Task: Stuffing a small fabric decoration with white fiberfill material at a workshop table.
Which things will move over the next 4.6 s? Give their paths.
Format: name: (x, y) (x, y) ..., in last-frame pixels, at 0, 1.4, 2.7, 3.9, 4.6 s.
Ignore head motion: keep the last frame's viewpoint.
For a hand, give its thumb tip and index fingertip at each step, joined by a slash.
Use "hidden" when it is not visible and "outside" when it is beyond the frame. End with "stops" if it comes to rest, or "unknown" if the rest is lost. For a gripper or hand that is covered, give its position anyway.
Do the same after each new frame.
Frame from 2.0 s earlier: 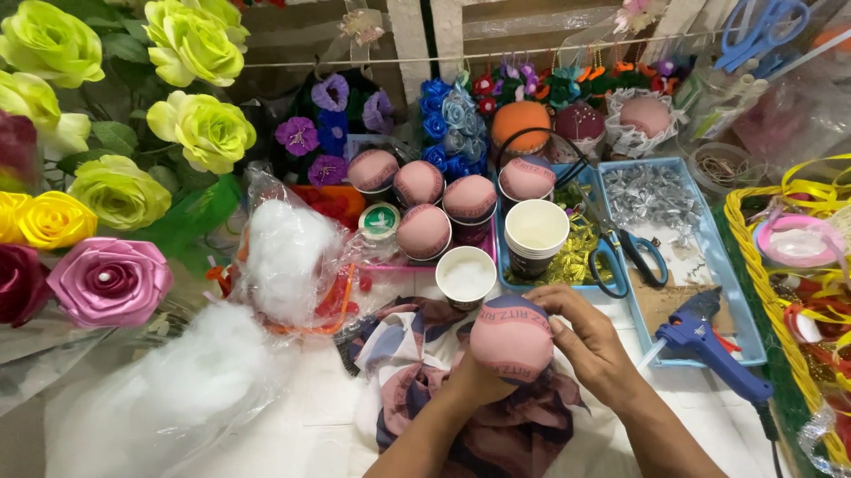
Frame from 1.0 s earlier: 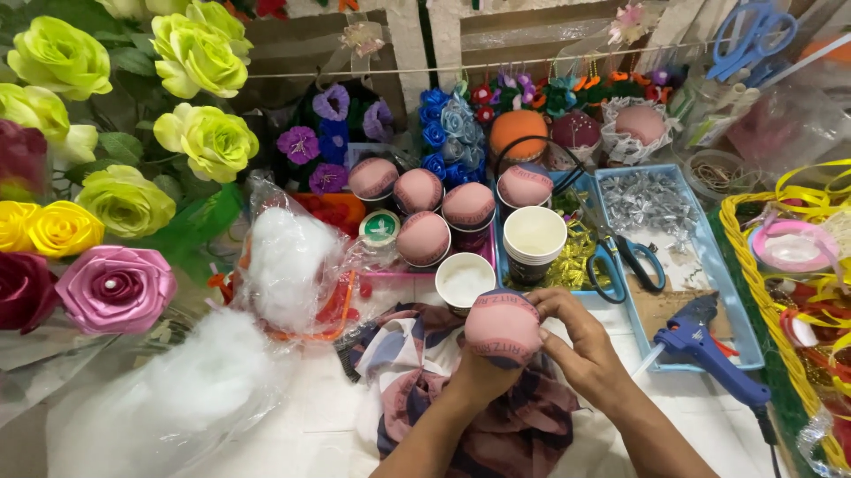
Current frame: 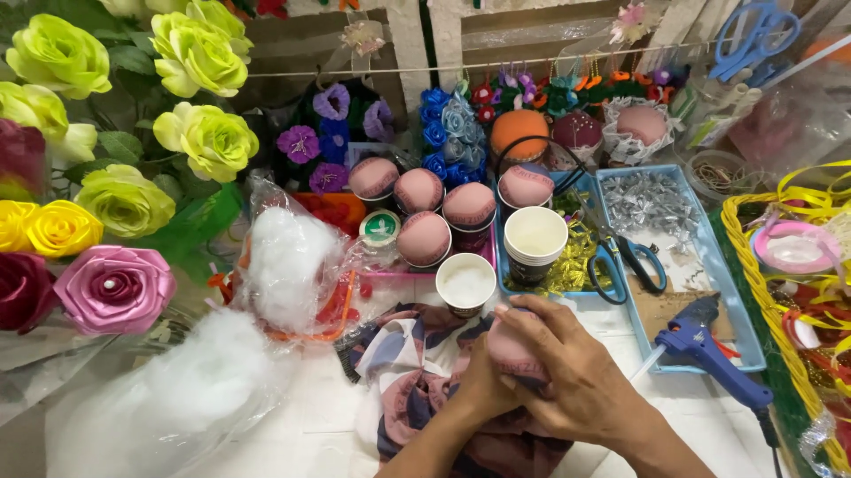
pink and navy printed cloth with stuffed ball end: (521, 348) (465, 312) (482, 315) stops
left hand: (535, 339)/(531, 348) (505, 307)/(515, 343) (524, 306)/(556, 317) (519, 300)/(536, 328) (515, 296)/(533, 331)
right hand: (507, 379)/(501, 312) (539, 350)/(539, 356) (531, 356)/(543, 369) (526, 377)/(530, 385) (548, 377)/(550, 385)

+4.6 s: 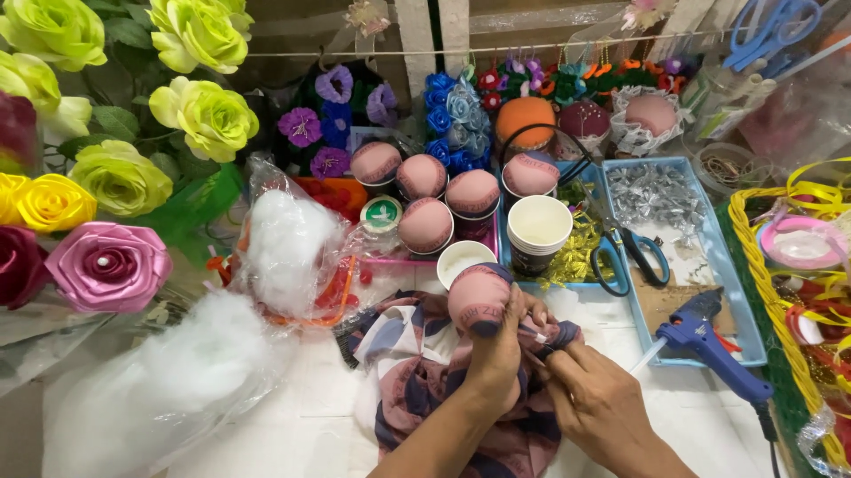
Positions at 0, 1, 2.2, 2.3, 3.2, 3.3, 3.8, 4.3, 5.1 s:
pink and navy printed cloth with stuffed ball end: (484, 300) (499, 309) (492, 328) (494, 332) (496, 335) (496, 335) (494, 333) (494, 328) (504, 337)
left hand: (518, 286)/(536, 322) (550, 308)/(533, 308) (516, 318)/(517, 307) (550, 319)/(553, 341) (557, 331)/(595, 320) (555, 329)/(598, 330) (545, 328)/(587, 315) (540, 326)/(590, 310) (533, 353)/(561, 358)
right hand: (549, 369)/(551, 377) (556, 356)/(552, 360) (573, 345)/(570, 334) (585, 338)/(577, 328) (564, 336)/(551, 324) (567, 340)/(560, 329) (553, 348)/(549, 338) (571, 348)/(550, 343) (559, 375)/(528, 340)

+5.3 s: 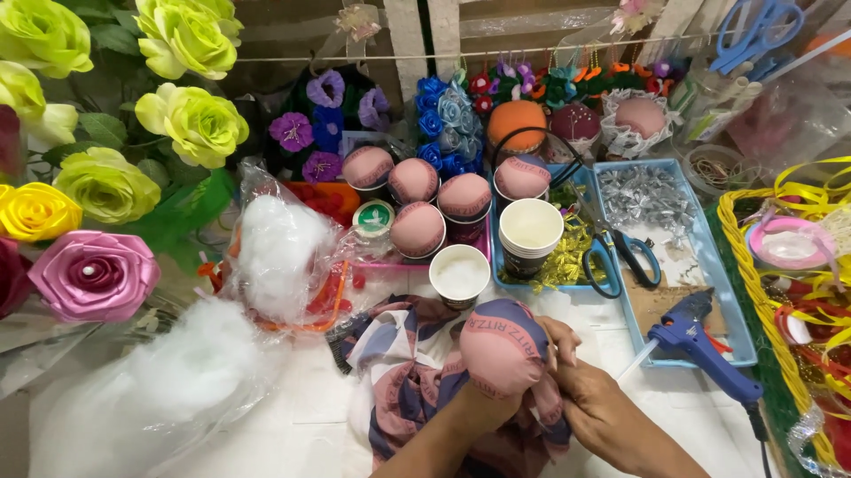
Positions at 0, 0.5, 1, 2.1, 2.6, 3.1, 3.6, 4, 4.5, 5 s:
pink and navy printed cloth with stuffed ball end: (503, 347) (539, 402) (540, 398) (552, 325) (557, 340) (546, 329) (544, 325) (512, 329) (508, 326) (488, 317)
left hand: (554, 363)/(563, 360) (582, 423)/(603, 348) (580, 407)/(596, 366) (534, 333)/(536, 286) (561, 350)/(557, 327) (561, 348)/(552, 344) (557, 351)/(550, 316) (567, 337)/(563, 283) (566, 335)/(571, 286) (554, 337)/(554, 342)
right hand: (549, 385)/(523, 380) (561, 370)/(541, 347) (551, 386)/(532, 359) (572, 307)/(555, 291) (528, 380)/(534, 311) (529, 366)/(503, 296) (533, 353)/(511, 290) (570, 339)/(573, 295) (540, 369)/(527, 347) (554, 362)/(539, 336)

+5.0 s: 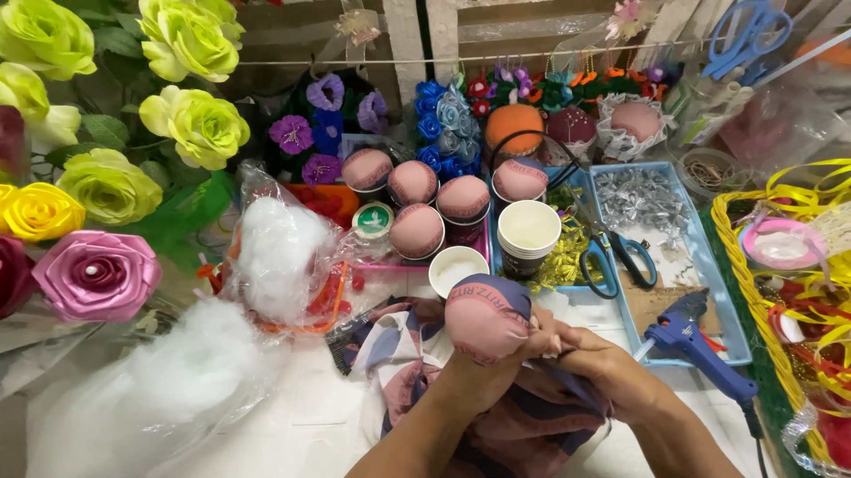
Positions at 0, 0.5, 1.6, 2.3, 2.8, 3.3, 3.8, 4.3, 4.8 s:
pink and navy printed cloth with stuffed ball end: (488, 319) (505, 325) (511, 317) (518, 333) (509, 331) (513, 329) (516, 336) (503, 317) (507, 316)
left hand: (554, 338)/(554, 343) (538, 329)/(529, 321) (531, 357)/(550, 318) (548, 359)/(541, 320) (553, 345)/(534, 310) (555, 341)/(540, 317) (554, 340)/(534, 313) (544, 327)/(519, 302) (544, 322)/(521, 303)
right hand: (554, 364)/(538, 338) (558, 371)/(532, 351) (522, 358)/(518, 272) (483, 362)/(480, 330) (523, 316)/(503, 249) (571, 304)/(558, 250) (501, 334)/(495, 311) (570, 297)/(524, 272) (523, 355)/(503, 289)

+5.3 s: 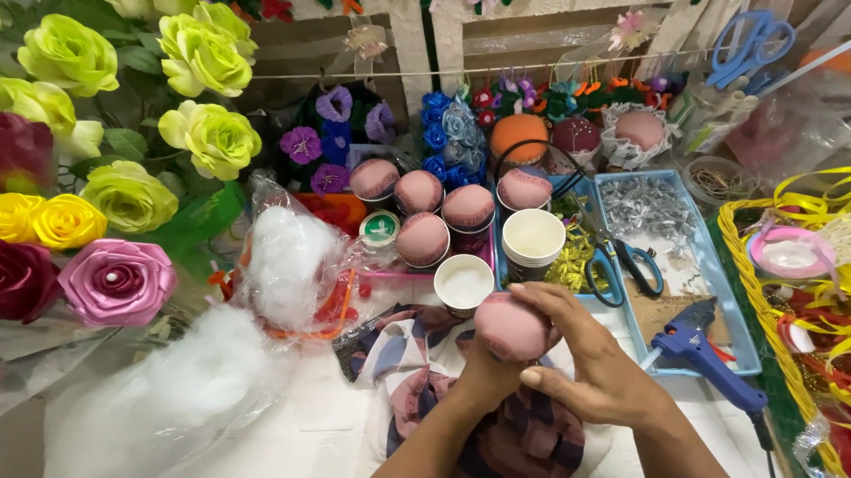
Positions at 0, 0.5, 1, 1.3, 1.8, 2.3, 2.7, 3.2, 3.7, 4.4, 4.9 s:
pink and navy printed cloth with stuffed ball end: (513, 327) (500, 322) (512, 330) (521, 332) (492, 311) (453, 306) (483, 320) (523, 335) (529, 332) (538, 342) (543, 340)
left hand: (555, 333)/(536, 309) (539, 335)/(537, 349) (553, 337)/(534, 308) (558, 331)/(534, 307) (548, 316)/(526, 346) (512, 300)/(498, 341) (523, 335)/(531, 312) (543, 351)/(536, 321) (546, 351)/(537, 332) (550, 355)/(536, 349) (542, 356)/(526, 350)
right hand: (524, 369)/(516, 290) (561, 314)/(541, 277) (578, 313)/(536, 291) (580, 319)/(531, 299) (563, 332)/(528, 307) (555, 359)/(530, 344) (570, 335)/(555, 328) (532, 372)/(514, 317) (526, 362)/(501, 312) (518, 387)/(507, 335) (533, 364)/(525, 318)

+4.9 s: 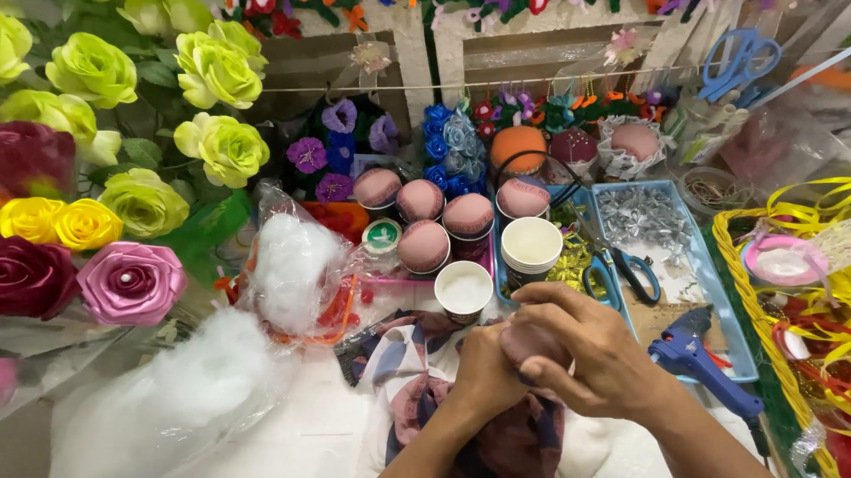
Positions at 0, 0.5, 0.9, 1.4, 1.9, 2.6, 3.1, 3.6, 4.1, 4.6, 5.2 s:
pink and navy printed cloth with stuffed ball end: (536, 343) (536, 335) (537, 334) (541, 330) (543, 334) (534, 335) (521, 351) (514, 388) (512, 392) (484, 357) (491, 336)
left hand: (536, 360)/(521, 354) (531, 352)/(527, 332) (523, 353)/(521, 347) (528, 355)/(520, 347) (522, 353)/(519, 349) (532, 349)/(526, 346) (530, 350)/(510, 358) (539, 347)/(498, 367) (549, 361)/(532, 364) (523, 358)/(523, 335) (534, 349)/(510, 347)
right hand: (524, 364)/(517, 320) (530, 353)/(513, 334) (533, 349)/(531, 344) (550, 338)/(546, 335) (540, 358)/(541, 352) (534, 351)/(541, 350) (557, 365)/(556, 325) (576, 345)/(547, 324) (537, 351)/(537, 362) (529, 356)/(517, 339) (525, 345)/(529, 334)

